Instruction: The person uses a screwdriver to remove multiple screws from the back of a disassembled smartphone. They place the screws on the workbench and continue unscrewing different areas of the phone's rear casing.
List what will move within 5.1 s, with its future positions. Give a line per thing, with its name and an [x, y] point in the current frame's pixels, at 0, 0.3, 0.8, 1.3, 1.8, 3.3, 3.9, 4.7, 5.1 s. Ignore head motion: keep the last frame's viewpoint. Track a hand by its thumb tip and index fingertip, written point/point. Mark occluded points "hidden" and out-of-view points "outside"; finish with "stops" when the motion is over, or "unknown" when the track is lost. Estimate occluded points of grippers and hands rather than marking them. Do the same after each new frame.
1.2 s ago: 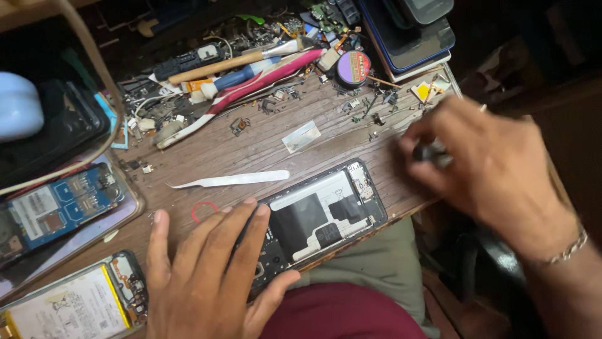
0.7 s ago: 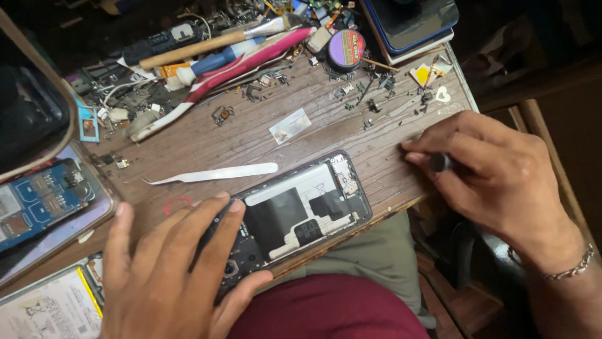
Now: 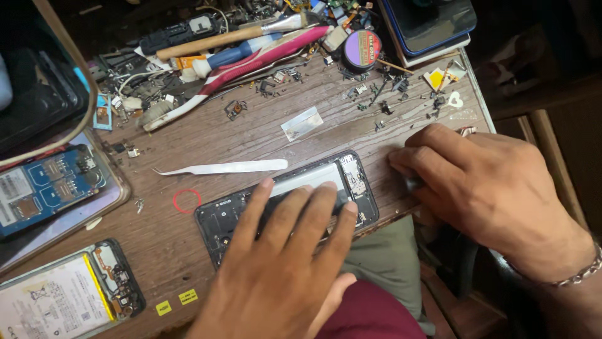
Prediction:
black precision screwdriver: [414, 183] [429, 176] [401, 188] [549, 129] [475, 145] [423, 161] [422, 174] [420, 166] outside
left hand: [348, 287]/[346, 210] [356, 280]/[354, 206] [351, 275]/[352, 201] [349, 259]/[351, 199] [338, 251]/[353, 201] [331, 257]/[348, 199] [332, 255]/[349, 199] [331, 254]/[349, 201] [328, 259]/[351, 204]
right hand: [412, 187]/[397, 153] [408, 165]/[405, 154] [385, 181]/[369, 167] [501, 143]/[495, 104] [462, 155]/[545, 101] [405, 177]/[447, 105] [391, 179]/[427, 106] [395, 179]/[431, 121] [468, 123]/[522, 76]

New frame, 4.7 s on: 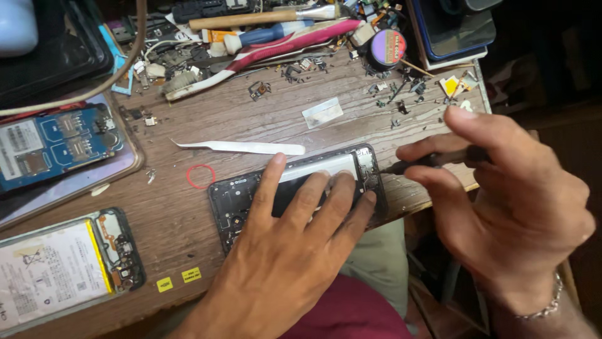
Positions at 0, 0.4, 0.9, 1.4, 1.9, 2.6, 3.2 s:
black precision screwdriver: [442, 159] outside [476, 122] [463, 119] [474, 120] [467, 119] [417, 214]
right hand: [412, 172]/[462, 115] [490, 123]/[547, 82] [444, 110]/[453, 100] [455, 116]/[451, 110] [439, 110]/[448, 103] [436, 110]/[449, 106] [380, 191]/[380, 180]

